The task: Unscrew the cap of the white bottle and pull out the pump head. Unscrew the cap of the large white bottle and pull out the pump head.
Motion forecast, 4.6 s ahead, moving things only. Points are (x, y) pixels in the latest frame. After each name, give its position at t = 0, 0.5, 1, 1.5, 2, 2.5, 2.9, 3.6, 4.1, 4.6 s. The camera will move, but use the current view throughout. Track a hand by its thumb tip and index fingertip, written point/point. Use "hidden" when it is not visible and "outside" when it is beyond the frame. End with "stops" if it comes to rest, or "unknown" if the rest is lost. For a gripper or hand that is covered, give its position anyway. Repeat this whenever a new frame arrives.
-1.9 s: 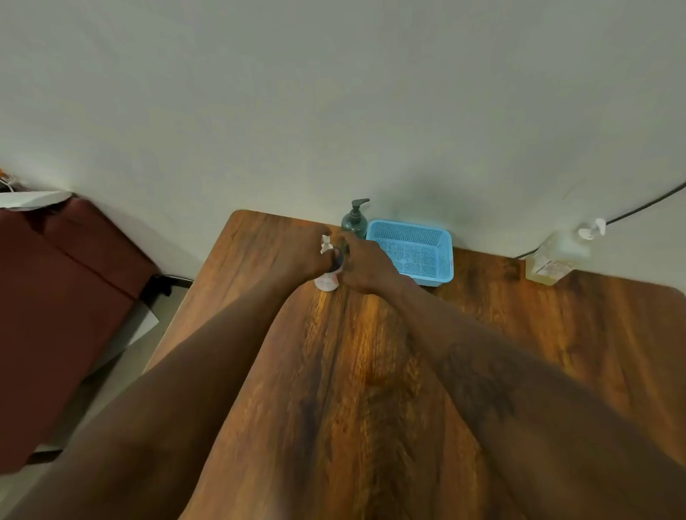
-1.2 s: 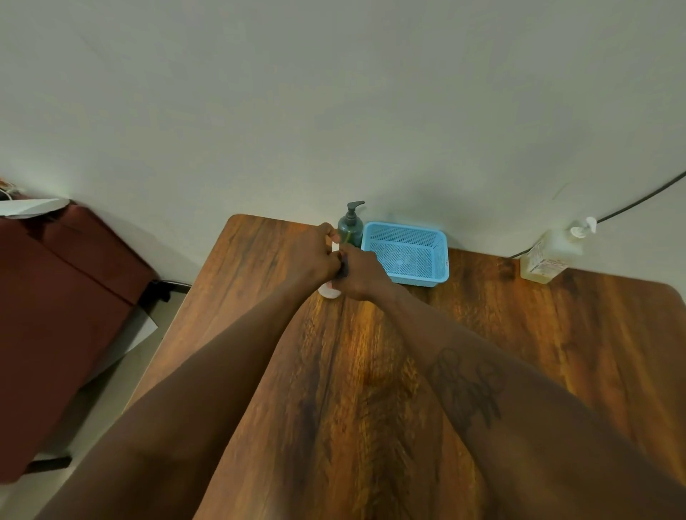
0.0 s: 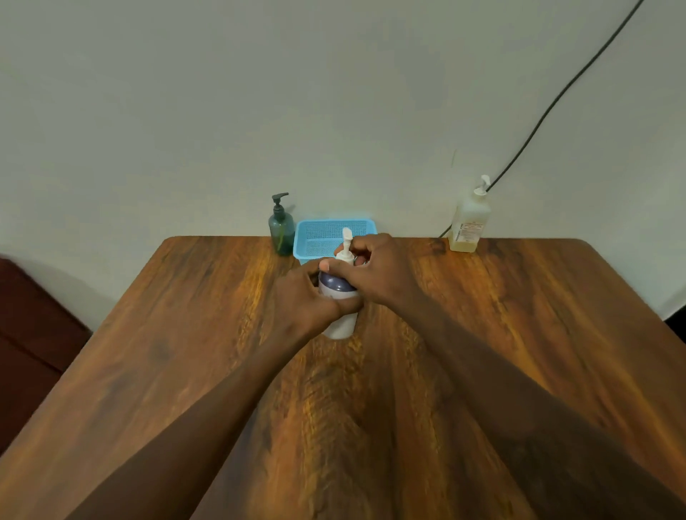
white bottle with purple top: (339, 305) (339, 335) (333, 368) (331, 371) (337, 378) (316, 364) (317, 363) (328, 370) (333, 378) (333, 378)
short white pump head: (346, 247) (346, 277) (340, 310) (343, 322) (350, 333) (356, 314) (384, 317) (376, 376) (381, 380) (381, 380)
left hand: (363, 298)/(344, 258) (361, 335)/(344, 301) (352, 378)/(345, 328) (356, 389)/(341, 331) (361, 397)/(354, 343) (336, 383)/(320, 332) (342, 384)/(314, 329) (353, 394)/(325, 332) (408, 333)/(382, 274) (473, 244)/(450, 217)
right hand: (325, 264)/(339, 257) (325, 297)/(345, 289) (328, 335)/(334, 314) (324, 356)/(332, 292) (337, 368)/(339, 308) (346, 331)/(352, 306) (375, 336)/(388, 313) (373, 379)/(382, 387) (401, 326)/(430, 293) (462, 238)/(487, 229)

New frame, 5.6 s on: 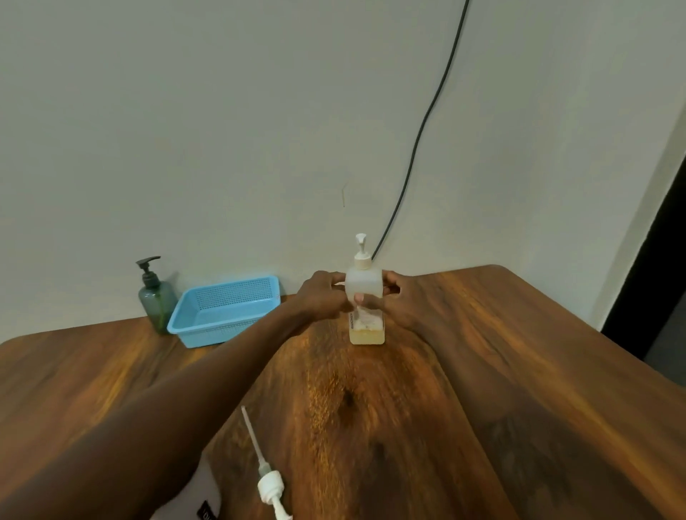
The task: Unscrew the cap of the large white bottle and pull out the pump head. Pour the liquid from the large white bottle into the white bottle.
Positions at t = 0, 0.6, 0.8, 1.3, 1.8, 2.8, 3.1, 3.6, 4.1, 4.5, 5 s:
large translucent white bottle: (366, 306) (300, 419) (276, 432) (280, 453) (299, 438) (319, 426) (315, 432) (318, 417) (323, 420) (319, 427) (320, 427)
long white pump head: (362, 252) (283, 320) (250, 330) (253, 349) (277, 339) (316, 337) (327, 301) (429, 256) (396, 398) (383, 441) (378, 459)
left hand: (353, 309)/(353, 284) (310, 436)/(293, 350) (288, 441)/(270, 353) (282, 495)/(277, 390) (308, 452)/(288, 374) (333, 447)/(311, 373) (326, 449)/(301, 384) (323, 440)/(300, 365) (328, 444)/(300, 374) (326, 444)/(299, 366) (280, 459)/(259, 358)
right hand: (356, 298)/(371, 276) (275, 380)/(292, 327) (226, 400)/(272, 331) (244, 368)/(258, 357) (269, 364)/(279, 323) (298, 359)/(317, 278) (322, 298)/(338, 222) (409, 252)/(492, 184) (381, 394)/(402, 350) (380, 439)/(391, 412) (357, 439)/(367, 383)

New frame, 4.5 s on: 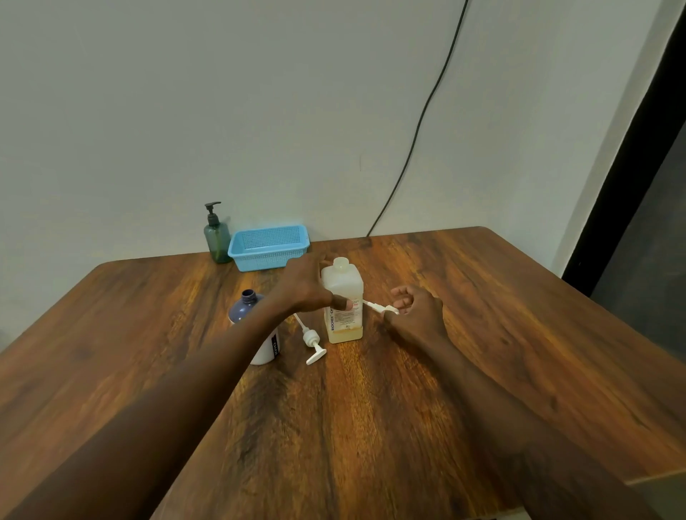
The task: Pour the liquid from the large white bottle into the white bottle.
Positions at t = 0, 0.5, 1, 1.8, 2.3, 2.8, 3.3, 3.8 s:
white bottle with purple top: (256, 329) (256, 329) (252, 332) (243, 314) stops
large translucent white bottle: (343, 302) (343, 302) (344, 301) (307, 281) (296, 264) stops
left hand: (349, 303)/(331, 264) (324, 301)/(309, 252) (275, 324)/(257, 280) (267, 315)/(247, 273) (270, 311)/(248, 265) (263, 311)/(245, 266) (268, 312)/(244, 267) (268, 315)/(245, 270)
right hand: (381, 313)/(390, 297) (367, 308)/(375, 278) (339, 309)/(347, 267) (290, 296)/(306, 248) (283, 275)/(295, 238) (293, 274)/(289, 235) (298, 275)/(291, 233) (299, 276)/(288, 234)

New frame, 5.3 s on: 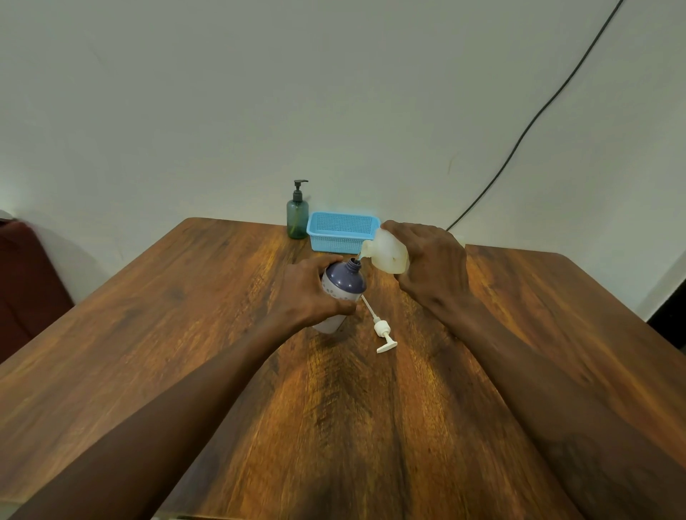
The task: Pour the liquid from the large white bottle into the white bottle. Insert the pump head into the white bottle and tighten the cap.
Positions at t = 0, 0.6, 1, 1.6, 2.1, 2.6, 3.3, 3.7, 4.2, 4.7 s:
white bottle with purple top: (339, 296) (339, 297) (339, 298) (338, 299) (338, 300) (340, 300) (340, 297) (345, 298) (353, 300) (336, 303)
large translucent white bottle: (388, 252) (388, 251) (389, 252) (388, 254) (387, 255) (387, 255) (405, 270) (415, 287) (420, 289) (417, 297)
left hand: (357, 304)/(342, 257) (358, 304)/(342, 257) (360, 305)/(344, 258) (358, 307)/(344, 261) (357, 307)/(343, 262) (360, 307)/(346, 263) (359, 306)/(343, 261) (363, 306)/(347, 261) (370, 311)/(356, 265) (354, 313)/(338, 266)
right hand: (392, 266)/(392, 225) (393, 265)/(392, 224) (396, 266)/(393, 225) (396, 268)/(392, 227) (397, 270)/(391, 228) (401, 271)/(392, 228) (382, 274)/(409, 234) (394, 286)/(426, 252) (403, 280)/(434, 244) (388, 333)/(371, 323)

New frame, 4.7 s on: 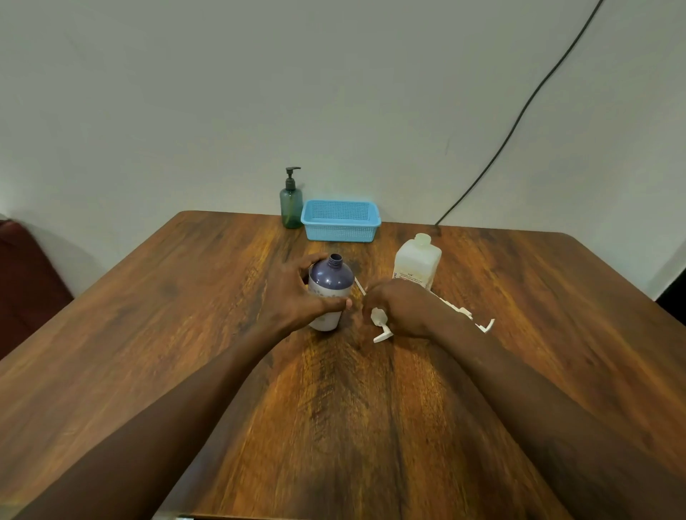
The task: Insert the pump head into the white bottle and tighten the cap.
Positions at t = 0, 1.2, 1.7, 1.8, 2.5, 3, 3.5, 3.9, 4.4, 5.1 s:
white bottle with purple top: (329, 294) (320, 299) (331, 287) (332, 285) (339, 278) (344, 284) (339, 274) (335, 265) (335, 264) (327, 253)
short white pump head: (378, 316) (363, 203) (347, 225) (342, 233) (355, 218) (362, 222) (352, 214) (346, 210) (346, 207) (333, 196)
left hand: (348, 304)/(330, 255) (339, 306)/(321, 260) (351, 293)/(330, 242) (352, 289)/(331, 237) (365, 278)/(347, 229) (370, 282)/(354, 234) (365, 270)/(343, 224) (361, 263)/(337, 219) (361, 260)/(336, 216) (352, 247)/(326, 209)
right hand: (385, 322)/(367, 312) (364, 199)/(365, 187) (346, 232)/(342, 216) (344, 238)/(337, 223) (341, 232)/(354, 221) (330, 236)/(371, 237) (331, 224)/(356, 202) (336, 223)/(349, 190) (335, 227)/(349, 193) (324, 201)/(347, 190)

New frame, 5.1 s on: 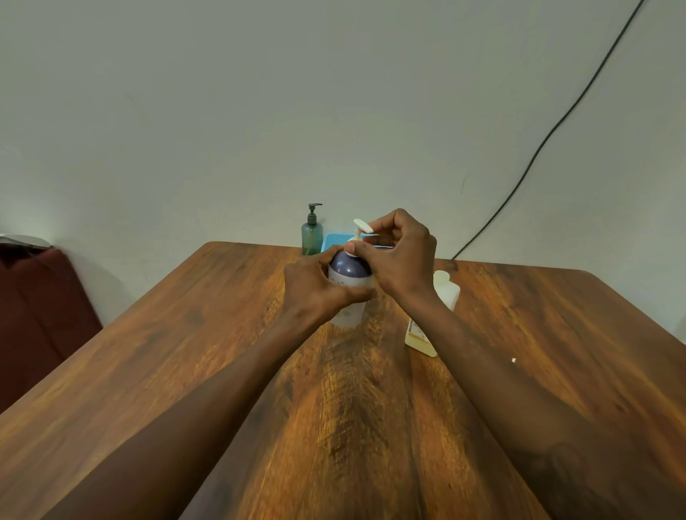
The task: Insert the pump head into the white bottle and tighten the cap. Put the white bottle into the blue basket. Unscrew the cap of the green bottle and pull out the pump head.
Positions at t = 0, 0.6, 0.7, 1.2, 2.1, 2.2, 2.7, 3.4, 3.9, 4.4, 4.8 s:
white bottle with purple top: (348, 288) (342, 241) (341, 228) (344, 230) (338, 242) stops
short white pump head: (357, 236) (349, 197) (348, 187) (348, 197) (341, 216) stops
green bottle: (312, 239) (312, 239) (312, 239) (312, 239) (314, 241) (314, 241) (311, 242) (341, 291) (348, 320) (346, 329) (339, 326)
dark green pump head: (312, 213) (312, 213) (312, 213) (312, 213) (313, 213) (312, 214) (314, 211) (358, 239) (371, 268) (368, 280) (367, 290)
left hand: (374, 283)/(349, 247) (364, 235)/(346, 214) (362, 227)/(346, 204) (350, 235)/(336, 225) (327, 239)/(303, 223) (328, 239)/(307, 227) (326, 238)/(305, 221) (365, 285)/(341, 264) (376, 324)/(351, 276) (372, 335)/(350, 288) (354, 339)/(349, 294)
right hand: (349, 240)/(370, 231) (334, 203)/(347, 204) (336, 195)/(346, 197) (340, 205)/(346, 206) (327, 221)/(345, 205) (327, 224)/(345, 207) (326, 221)/(345, 205) (333, 251)/(354, 257) (338, 277)/(361, 263) (342, 293)/(361, 270) (358, 310)/(354, 283)

